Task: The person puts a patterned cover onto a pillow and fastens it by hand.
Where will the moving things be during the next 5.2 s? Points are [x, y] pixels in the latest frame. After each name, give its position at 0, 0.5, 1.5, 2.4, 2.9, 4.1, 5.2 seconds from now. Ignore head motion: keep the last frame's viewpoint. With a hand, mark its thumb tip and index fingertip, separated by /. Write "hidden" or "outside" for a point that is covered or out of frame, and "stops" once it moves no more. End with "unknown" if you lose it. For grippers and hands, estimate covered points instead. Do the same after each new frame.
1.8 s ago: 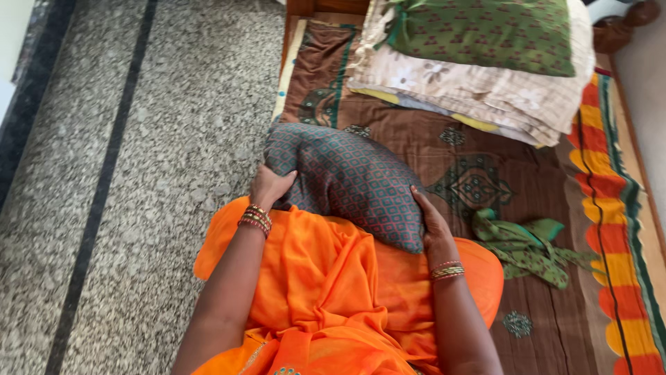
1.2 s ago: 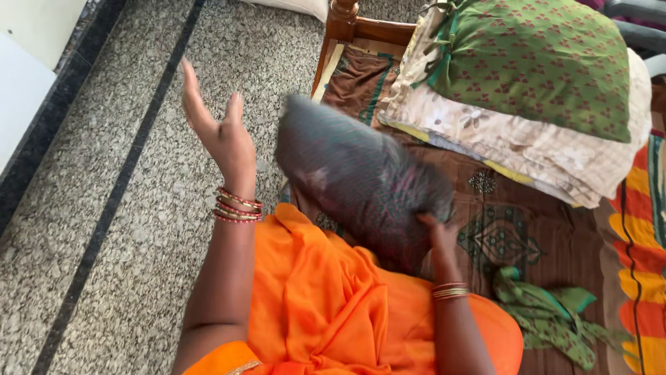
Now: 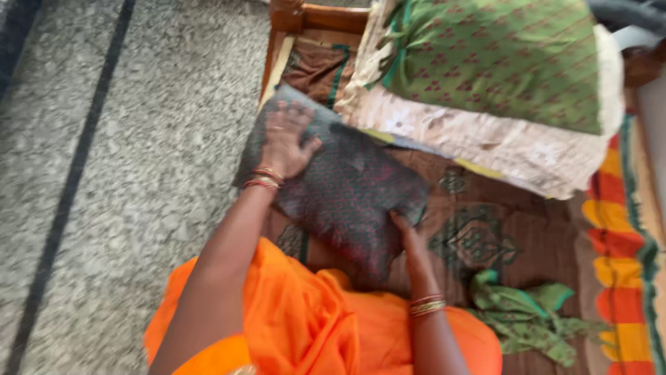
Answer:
teal and pink patterned pillow: [333, 185] [348, 205] [313, 208] [315, 193] [309, 188] [309, 197] [302, 189]
left hand: [313, 140]/[310, 109] [279, 165]/[249, 161] [241, 186]/[236, 189] [101, 165]/outside [193, 162]/[191, 171] [231, 205]/[221, 193] [368, 243]/[380, 209]
right hand: [395, 215]/[399, 207] [403, 227]/[402, 227] [310, 203]/[322, 180] [358, 199]/[381, 179] [356, 199]/[377, 179] [354, 198]/[371, 179] [356, 206]/[376, 187]

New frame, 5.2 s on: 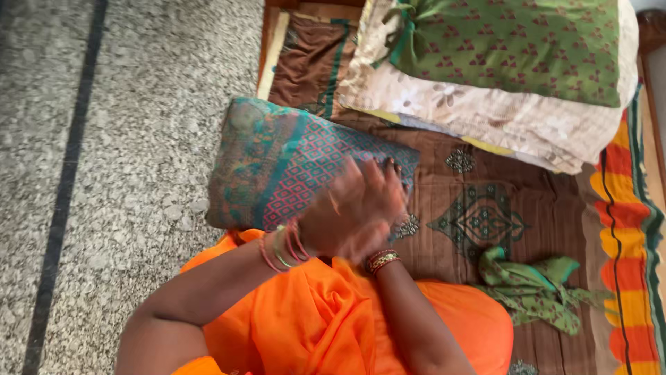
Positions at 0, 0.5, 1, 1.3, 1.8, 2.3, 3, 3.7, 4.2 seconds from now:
teal and pink patterned pillow: [307, 167] [311, 176] [306, 177] [315, 176] [331, 191] [333, 187] [334, 179] [330, 181] [314, 186]
left hand: [380, 218]/[393, 181] [282, 123]/[259, 96] [214, 141]/[195, 151] [235, 153]/[219, 155] [251, 199]/[239, 172] [192, 172]/[192, 151] [273, 160]/[252, 143] [249, 133]/[227, 135] [374, 183]/[357, 131]
right hand: [363, 182]/[383, 162] [359, 177]/[374, 156] [358, 182]/[372, 161] [372, 176]/[411, 170] [413, 202]/[424, 188] [452, 225]/[446, 216] [407, 206]/[419, 189] [409, 204]/[417, 192] [409, 205]/[414, 195]

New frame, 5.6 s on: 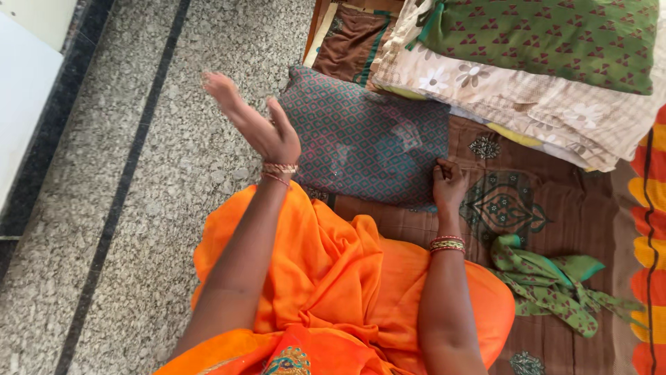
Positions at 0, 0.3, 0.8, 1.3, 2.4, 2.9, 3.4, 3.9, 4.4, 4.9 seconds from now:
teal and pink patterned pillow: [362, 141] [363, 139] [360, 138] [356, 154] [353, 122] [352, 125] [357, 125] [349, 117] [355, 115] [355, 124]
left hand: [272, 100]/[226, 83] [277, 134]/[271, 146] [294, 133]/[269, 131] [290, 125]/[269, 115] [247, 97]/[237, 79] [357, 133]/[342, 100] [360, 7]/outside [369, 89]/[359, 64] [286, 32]/[260, 9] [267, 94]/[251, 90]
right hand: [438, 167]/[440, 162] [439, 170]/[442, 164] [430, 166]/[440, 168] [415, 166]/[442, 162] [424, 160]/[441, 152] stops

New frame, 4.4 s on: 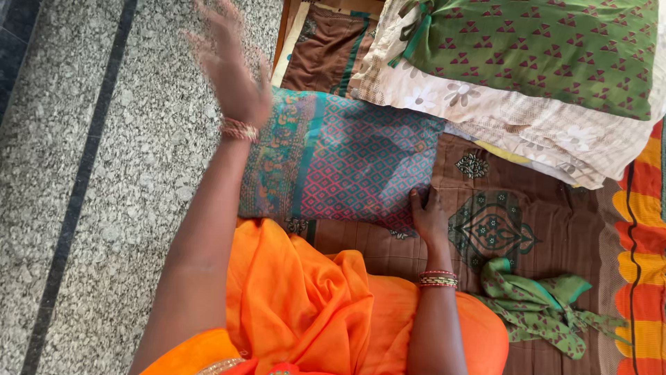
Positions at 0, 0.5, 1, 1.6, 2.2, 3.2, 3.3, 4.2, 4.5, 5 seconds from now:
teal and pink patterned pillow: [338, 158] [337, 165] [335, 169] [344, 170] [342, 162] stops
left hand: [251, 54]/[216, 27] [235, 121]/[216, 115] [248, 174]/[214, 176] [321, 156]/[255, 129] [308, 195]/[282, 164] [306, 197]/[284, 164] [307, 196]/[285, 163] outside outside outside
right hand: [413, 190]/[432, 182] [413, 192]/[432, 185] [409, 194]/[430, 185] [423, 195]/[442, 188] [428, 222]/[446, 220] outside outside outside outside [445, 374]/outside

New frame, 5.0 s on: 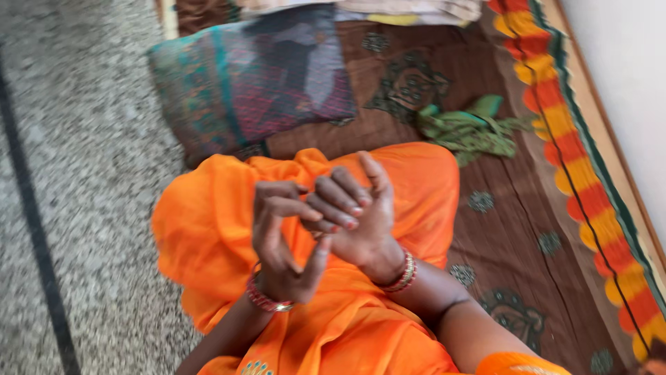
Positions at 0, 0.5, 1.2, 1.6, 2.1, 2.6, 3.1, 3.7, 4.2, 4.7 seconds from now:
green patterned pillow cover: [465, 129] [465, 129] [472, 131] [384, 82] [165, 238] [140, 257] [132, 248] [91, 286] outside [101, 243]
left hand: [330, 235]/[314, 213] [340, 232]/[318, 217] [223, 199]/[213, 182] [240, 185]/[233, 166] [162, 196]/[156, 177] [58, 259]/[50, 233] [68, 291]/[57, 304] [22, 246]/[20, 234] outside [128, 209]/[84, 184]
right hand: [364, 151]/[368, 205] [361, 167]/[367, 215] [440, 139]/[475, 127] [376, 100]/[377, 89] [248, 253]/[248, 244] [227, 159]/[243, 157] [209, 127]/[203, 104] [232, 176]/[238, 161] [40, 26]/outside [155, 178]/[154, 168]

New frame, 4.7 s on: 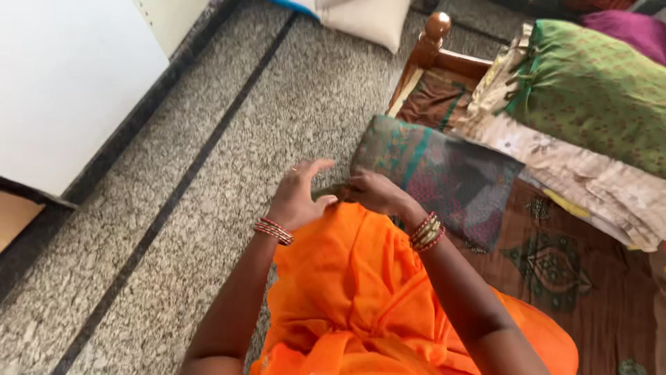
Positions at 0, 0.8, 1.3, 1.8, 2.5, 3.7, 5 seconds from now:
teal and pink patterned pillow: [437, 179] [437, 179] [437, 179] [437, 179] [437, 179] [443, 186] [447, 321]
green patterned pillow cover: [331, 193] [300, 129] [315, 223] [400, 142] [343, 208] [344, 196] [358, 207]
left hand: [331, 192]/[328, 163] [216, 116]/[223, 104] [260, 226]/[259, 220] [297, 165]/[310, 180] [273, 176]/[250, 160] [389, 237]/[396, 228] [359, 209]/[334, 181]
right hand: [344, 190]/[346, 185] [401, 84]/[396, 81] [381, 176]/[372, 172] [524, 94]/[512, 82] [357, 145]/[355, 130] [444, 185]/[461, 176] [442, 257]/[436, 244]

